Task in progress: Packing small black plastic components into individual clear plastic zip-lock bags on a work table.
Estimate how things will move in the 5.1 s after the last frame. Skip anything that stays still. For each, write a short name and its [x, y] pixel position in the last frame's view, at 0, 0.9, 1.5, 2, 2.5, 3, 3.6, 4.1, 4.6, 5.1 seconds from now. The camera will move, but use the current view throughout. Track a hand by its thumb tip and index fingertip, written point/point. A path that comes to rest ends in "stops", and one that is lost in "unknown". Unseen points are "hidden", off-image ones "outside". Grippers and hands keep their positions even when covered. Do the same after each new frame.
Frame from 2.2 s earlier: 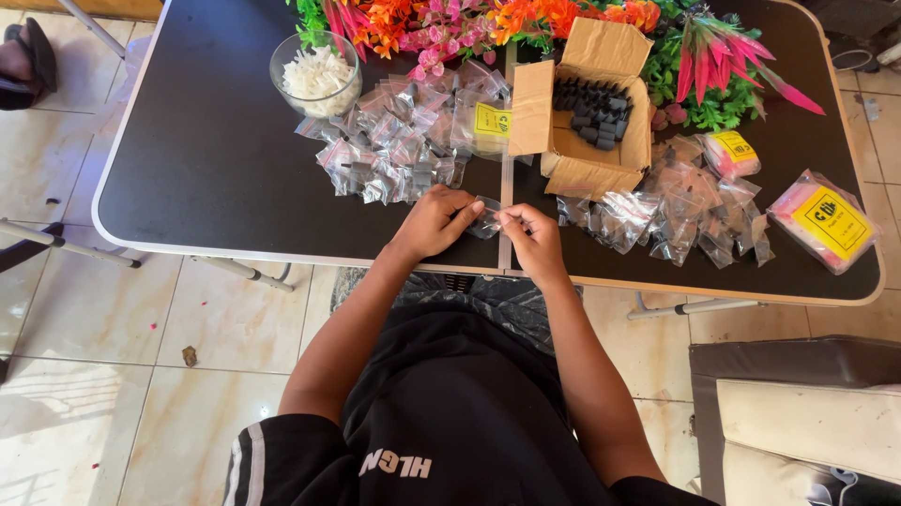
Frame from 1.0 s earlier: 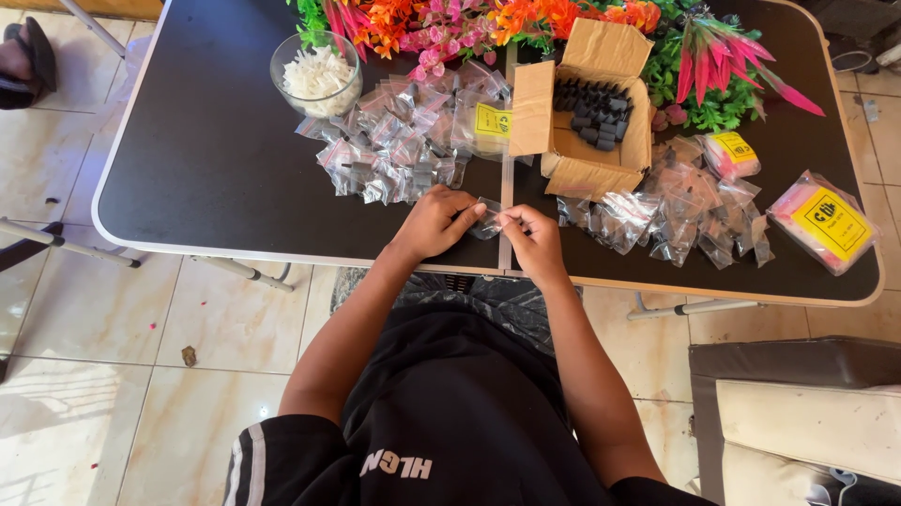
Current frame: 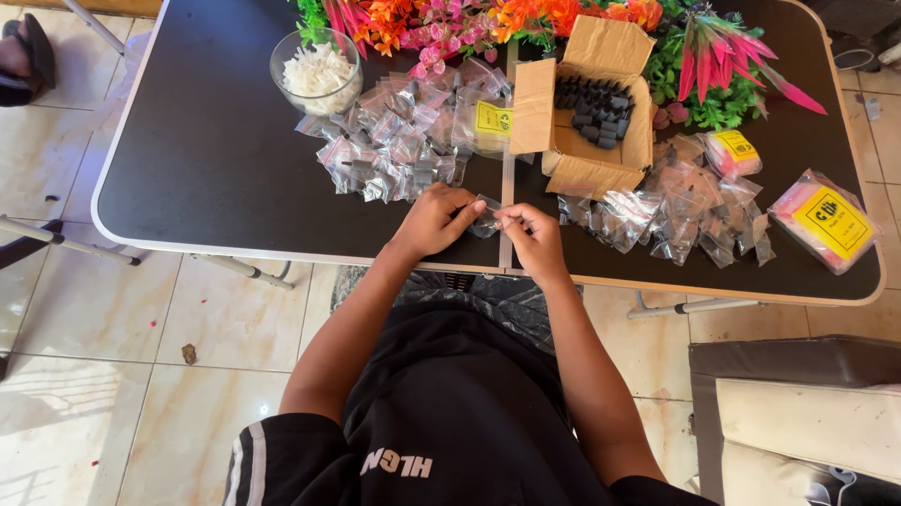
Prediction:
clear zip-lock bag with black part: [484, 218] [484, 218] [474, 196] [442, 178] [437, 178] [437, 178] hidden hidden hidden hidden
small clear zip-lock bag: hidden hidden hidden hidden hidden [492, 146] [495, 181] [501, 198] [494, 201] [478, 188]
left hand: [485, 204]/[479, 215] [484, 203]/[479, 215] [468, 187]/[468, 193] [419, 158]/[421, 170] [397, 153]/[399, 155] [398, 152]/[391, 142] [488, 208]/[485, 171] [496, 217]/[494, 207] [489, 208]/[487, 205] [475, 193]/[472, 192]
right hand: [503, 220]/[494, 215] [500, 220]/[494, 215] [503, 219]/[493, 212] [501, 196]/[497, 181] [501, 173]/[495, 148] [493, 163]/[495, 164] [500, 193]/[502, 196] [514, 189]/[512, 184] [514, 188]/[522, 167] [500, 199]/[500, 211]

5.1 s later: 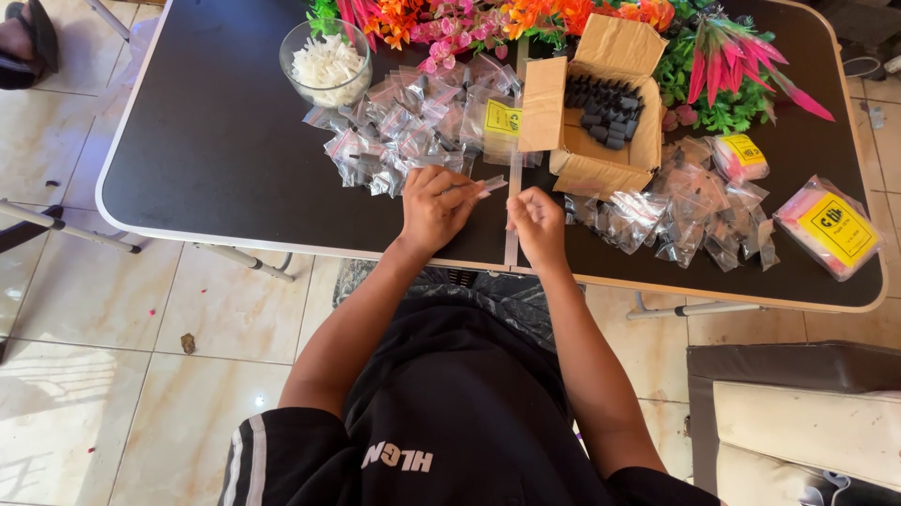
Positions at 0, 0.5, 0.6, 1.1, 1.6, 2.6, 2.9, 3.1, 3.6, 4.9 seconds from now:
small clear zip-lock bag: [487, 186] [495, 195] [494, 195] [491, 197] [480, 198] [482, 214] [484, 211] [488, 209] [494, 192] [493, 205]
left hand: [484, 190]/[481, 189] [495, 200]/[490, 201] [495, 202]/[494, 203] [491, 202]/[491, 204] [496, 214]/[470, 213] [508, 234]/[478, 214] [504, 217]/[480, 211] [503, 215]/[485, 212] [495, 215]/[485, 213] [493, 198]/[494, 176]
right hand: [509, 197]/[508, 209] [499, 198]/[497, 197] [500, 199]/[498, 199] [496, 202]/[497, 205] [492, 207]/[494, 205] [498, 213]/[491, 213] [496, 212]/[495, 208] [499, 208]/[496, 206] stops

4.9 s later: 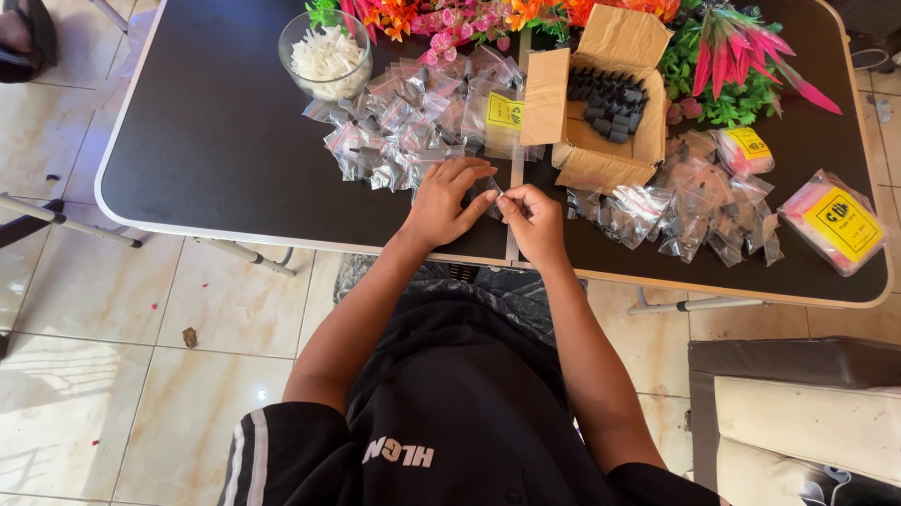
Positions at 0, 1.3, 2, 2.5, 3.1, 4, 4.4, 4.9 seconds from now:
left hand: [494, 192]/[496, 170] [494, 190]/[489, 187] [489, 188]/[488, 182] [484, 182]/[486, 180] [485, 190]/[478, 157] [484, 184]/[482, 167] [501, 203]/[489, 160] [504, 216]/[509, 185]
right hand: [500, 196]/[498, 200] [499, 196]/[499, 200] [502, 194]/[500, 201] [506, 190]/[506, 197] [519, 187]/[515, 191] [502, 200]/[515, 177] [510, 201]/[521, 186] [499, 207]/[514, 184]

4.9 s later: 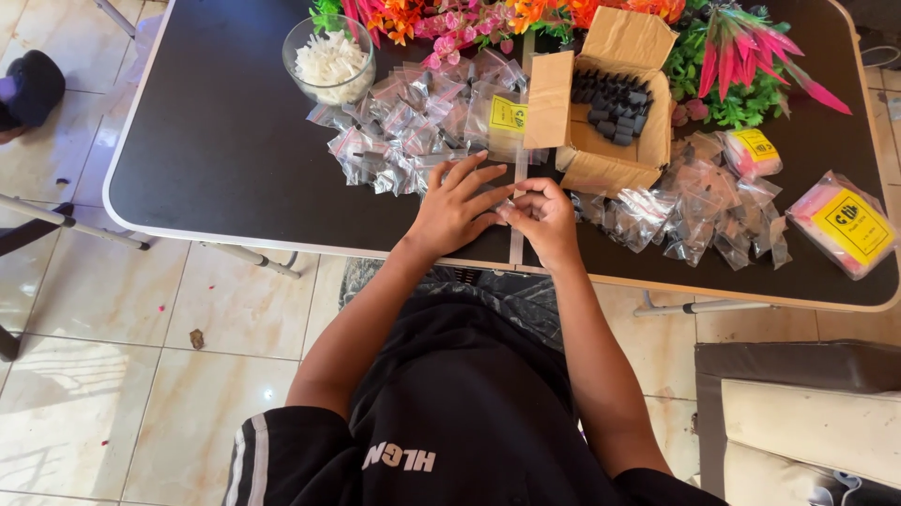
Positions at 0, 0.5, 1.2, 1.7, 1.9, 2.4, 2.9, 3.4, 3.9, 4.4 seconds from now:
small black plastic component: hidden hidden hidden hidden [621, 135] [623, 118] [535, 207] [500, 213] [486, 219] [490, 212]
right hand: [502, 210]/[516, 187] [503, 207]/[507, 199] [595, 154]/[588, 139] [620, 137]/[620, 128] [619, 141]/[621, 131] [613, 124]/[624, 97] [511, 203]/[524, 195] [509, 204]/[508, 206] [499, 215]/[499, 216] [521, 201]/[517, 203]

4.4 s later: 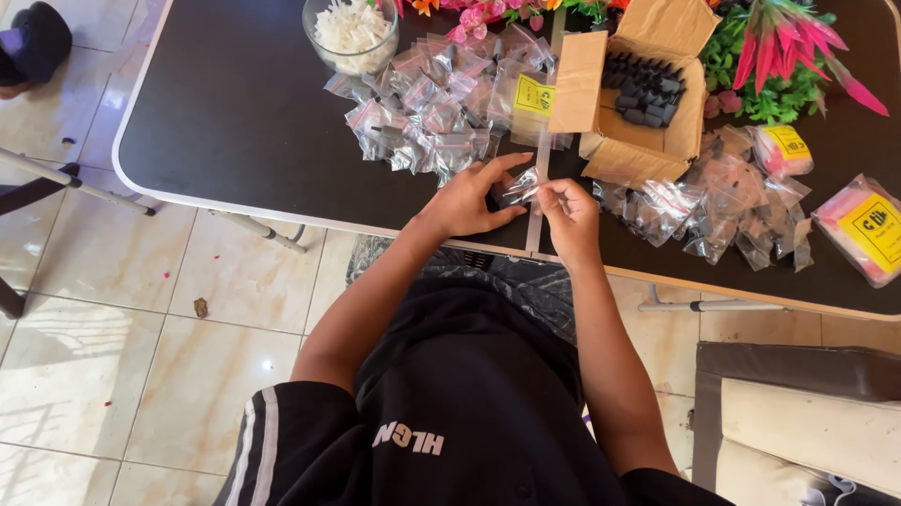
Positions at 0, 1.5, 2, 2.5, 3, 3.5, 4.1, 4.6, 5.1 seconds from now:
left hand: [518, 214]/[527, 157] [517, 204]/[522, 160] [509, 204]/[523, 166] [520, 210]/[526, 165] [526, 195]/[523, 191] [526, 219]/[527, 186] [516, 211]/[520, 197] [519, 213]/[517, 196] [525, 219]/[524, 186]
right hand: [542, 187]/[537, 189] [546, 186]/[549, 183] [539, 189]/[542, 187] [545, 189]/[554, 178] [528, 199]/[544, 173] [524, 196]/[528, 189] [518, 203]/[526, 200] [522, 204]/[532, 193] [534, 194]/[535, 190]

